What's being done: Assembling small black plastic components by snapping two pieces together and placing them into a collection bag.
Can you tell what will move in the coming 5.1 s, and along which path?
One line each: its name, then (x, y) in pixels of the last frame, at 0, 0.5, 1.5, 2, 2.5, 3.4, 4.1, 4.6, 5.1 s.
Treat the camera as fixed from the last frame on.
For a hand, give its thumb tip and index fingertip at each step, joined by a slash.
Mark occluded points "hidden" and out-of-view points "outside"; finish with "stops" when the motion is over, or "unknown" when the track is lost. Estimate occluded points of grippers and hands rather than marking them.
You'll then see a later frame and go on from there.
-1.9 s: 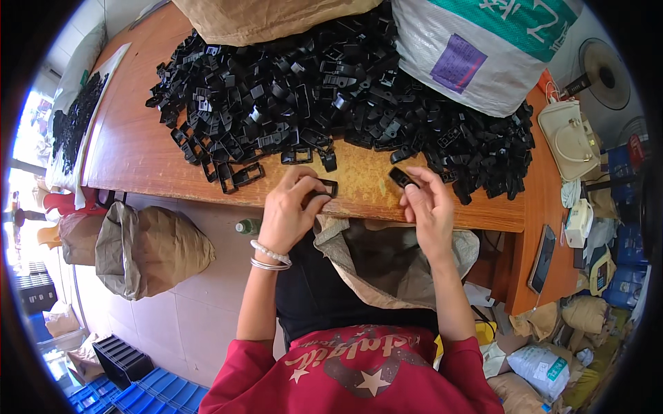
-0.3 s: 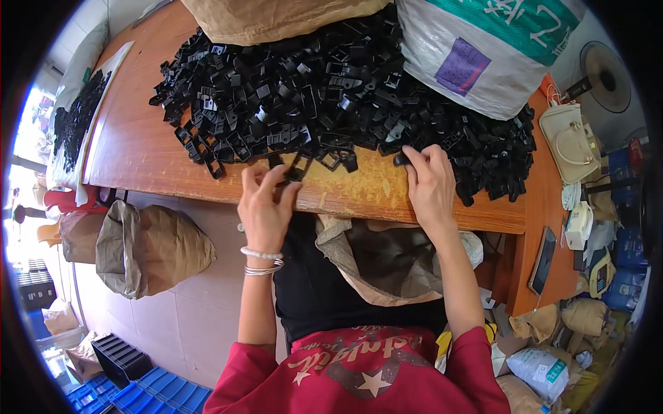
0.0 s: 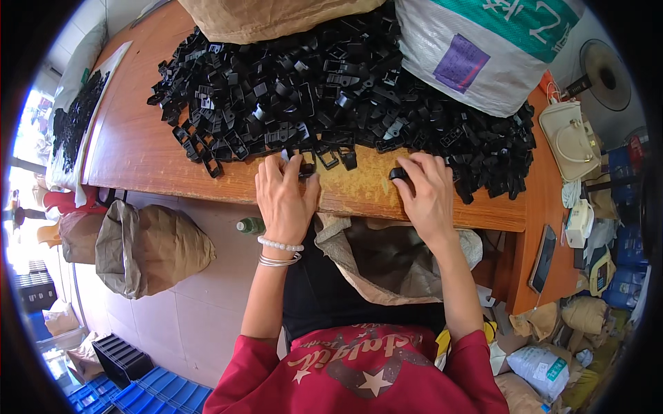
large brown paper sack: (275, 16) (275, 16) (275, 16) (275, 16) (275, 16) outside outside outside outside
black plastic buckle frame: (306, 168) (289, 170) (371, 212) (379, 220) hidden hidden hidden hidden hidden
black plastic buckle insert: (399, 174) (416, 180) (387, 212) (393, 221) hidden hidden hidden hidden hidden
left hand: (315, 177)/(297, 158) (305, 177)/(300, 170) (363, 226)/(364, 207) (376, 234)/(370, 208) (247, 88)/(220, 59) unknown
right hand: (399, 180)/(404, 164) (414, 185)/(410, 163) (388, 219)/(387, 203) (393, 232)/(391, 212) (383, 95)/(368, 87) (329, 23)/(308, 33) (333, 43)/(309, 51) (340, 22)/(311, 32) (398, 75)/(381, 68)

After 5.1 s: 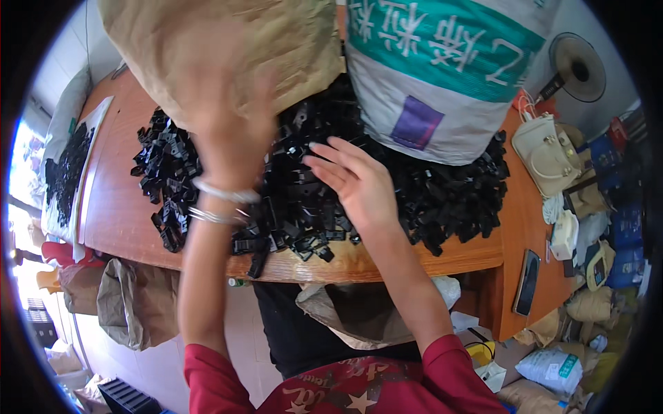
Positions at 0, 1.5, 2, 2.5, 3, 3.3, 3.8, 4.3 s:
white woven sack with green band: (437, 72) (432, 83) (441, 98) (439, 105) (435, 147) stops
black plastic buckle frame: hidden hidden hidden hidden hidden (304, 241) (341, 263) (380, 300)
black plastic buckle insert: hidden hidden hidden hidden (433, 258) (432, 261) (428, 267) (391, 301)
left hand: (267, 70)/(242, 32) (388, 141)/(391, 150) (393, 151)/(395, 159) (370, 159)/(372, 159) (357, 276)/(359, 273) (300, 248)/(298, 226) (340, 275)/(337, 254) (386, 307)/(387, 288)
right hand: (346, 148)/(332, 138) (447, 161)/(442, 162) (453, 171)/(446, 172) (449, 182)/(438, 177) (436, 265)/(444, 259) (434, 268)/(440, 259) (426, 277)/(434, 264) (399, 306)/(398, 290)

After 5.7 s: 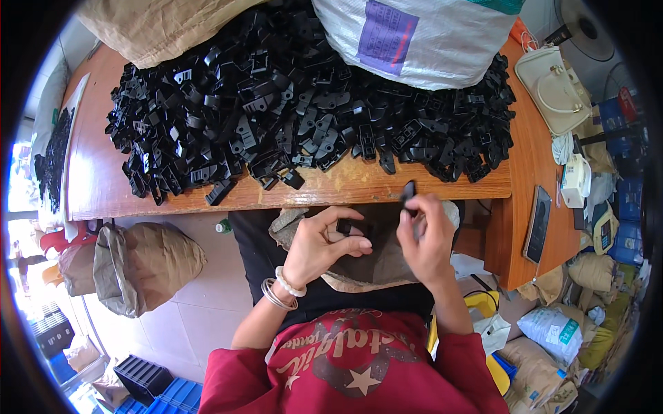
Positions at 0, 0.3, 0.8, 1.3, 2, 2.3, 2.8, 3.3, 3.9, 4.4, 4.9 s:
black plastic buckle frame: (352, 227) (358, 230) (362, 237) hidden hidden hidden hidden hidden hidden hidden hidden
black plastic buckle insert: (409, 197) (377, 230) (374, 234) hidden hidden hidden hidden hidden hidden hidden hidden
black plastic buckle frame: hidden hidden hidden hidden (326, 210) (323, 215) (350, 224) (350, 229) hidden hidden hidden
black plastic buckle insert: hidden hidden hidden hidden (354, 169) (354, 180) (367, 222) (364, 226) hidden hidden hidden
black plastic buckle frame: hidden hidden hidden hidden (289, 177) (289, 177) (289, 177) (289, 177) (292, 178) (339, 193) (349, 212)
black plastic buckle insert: hidden hidden hidden hidden hidden hidden hidden hidden (367, 141) (377, 163) (364, 210)
left hand: (362, 237)/(359, 218) (367, 242)/(364, 223) (371, 252)/(374, 225) (274, 175)/(271, 169) (330, 221)/(323, 198) (328, 229)/(323, 206) (355, 242)/(352, 216) (354, 243)/(352, 212) (282, 194)/(281, 179) (342, 214)/(330, 187) (358, 221)/(361, 197)
right hand: (401, 216)/(409, 201) (379, 243)/(379, 223) (377, 243)/(377, 221) (396, 169)/(401, 162) (378, 185)/(378, 167) (363, 193)/(367, 174) (376, 222)/(370, 214) (363, 230)/(365, 208) (362, 153)/(378, 137) (378, 179)/(385, 159) (372, 220)/(365, 196)

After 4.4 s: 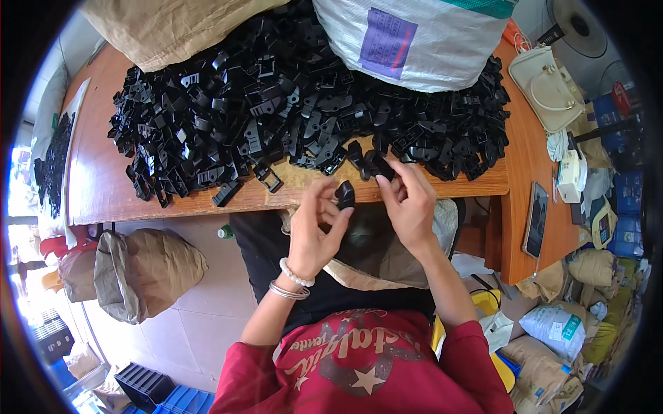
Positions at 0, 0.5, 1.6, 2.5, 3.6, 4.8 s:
black plastic buckle frame: (344, 195) (355, 212) hidden hidden hidden hidden
black plastic buckle insert: (379, 166) (368, 210) hidden hidden hidden hidden
black plastic buckle frame: (269, 179) (269, 179) (313, 202) (353, 220) hidden hidden
black plastic buckle insert: hidden (370, 166) (362, 175) (366, 215) hidden hidden
black plastic buckle frame: (227, 193) (227, 193) (227, 193) (227, 193) (327, 219) hidden
left hand: (346, 215)/(334, 189) (363, 221)/(365, 198) (311, 210)/(302, 188) (355, 230)/(356, 204) (336, 230)/(335, 205) (334, 230)/(331, 211)
right hand: (381, 180)/(387, 161) (376, 220)/(369, 196) (378, 182)/(372, 165) (360, 223)/(362, 205) (379, 194)/(378, 165) (371, 187)/(365, 175)

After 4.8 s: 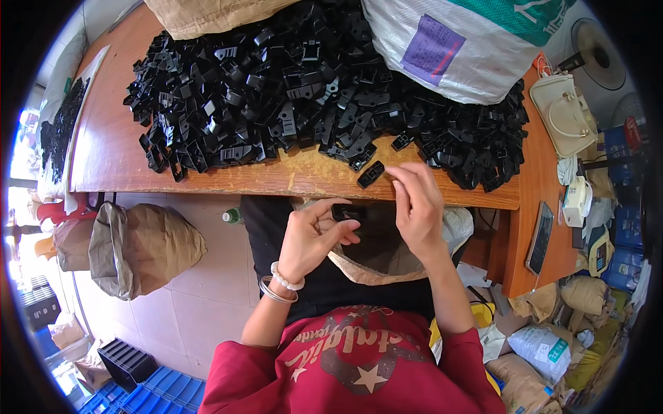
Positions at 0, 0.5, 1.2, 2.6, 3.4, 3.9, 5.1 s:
black plastic buckle insert: (371, 174) (364, 209) (368, 208) hidden hidden hidden hidden
black plastic buckle frame: hidden hidden hidden (295, 161) (298, 161) (331, 194) hidden
black plastic buckle insert: hidden hidden hidden (362, 157) (372, 157) (347, 189) hidden
left hand: (353, 223)/(351, 205) (349, 222)/(346, 201) (358, 223)/(353, 191) (349, 199)/(348, 174) (305, 168)/(292, 180) (340, 207)/(337, 184) (238, 168)/(229, 147)
right hand: (393, 185)/(390, 173) (361, 217)/(360, 203) (373, 215)/(372, 194) (361, 202)/(362, 184) (362, 173)/(371, 168) (362, 199)/(362, 182) (351, 167)/(356, 153)

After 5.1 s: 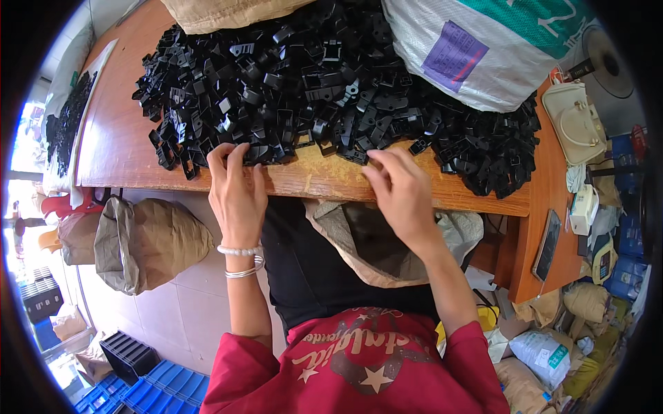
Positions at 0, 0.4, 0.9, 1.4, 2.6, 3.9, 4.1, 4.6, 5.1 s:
black plastic buckle frame: (252, 154) (269, 171) (330, 175) (378, 201) hidden hidden hidden hidden hidden
black plastic buckle insert: (353, 156) (354, 158) (385, 164) (389, 199) hidden hidden hidden hidden hidden
black plastic buckle frame: hidden hidden hidden hidden (324, 170) (362, 205) (367, 204) hidden hidden
black plastic buckle insert: hidden hidden hidden hidden (381, 166) (378, 204) (380, 202) hidden hidden
black plastic buckle frame: hidden hidden hidden hidden hidden (328, 137) (328, 137) (332, 142) (346, 192)
black plastic buckle insert: hidden hidden hidden hidden hidden (389, 150) (389, 150) (383, 155) (366, 188)
left hand: (254, 167)/(245, 146) (259, 182)/(252, 167) (326, 184)/(328, 164) (383, 219)/(381, 203) (340, 176)/(321, 179) (371, 220)/(368, 190) (372, 214)/(370, 181) (339, 153)/(329, 158) (360, 208)/(352, 170)
right hand: (369, 170)/(374, 156) (360, 169)/(369, 155) (388, 168)/(395, 152) (398, 203)/(396, 189) (382, 175)/(389, 155) (380, 218)/(379, 193) (384, 212)/(385, 189) (396, 166)/(394, 148) (372, 207)/(373, 182)

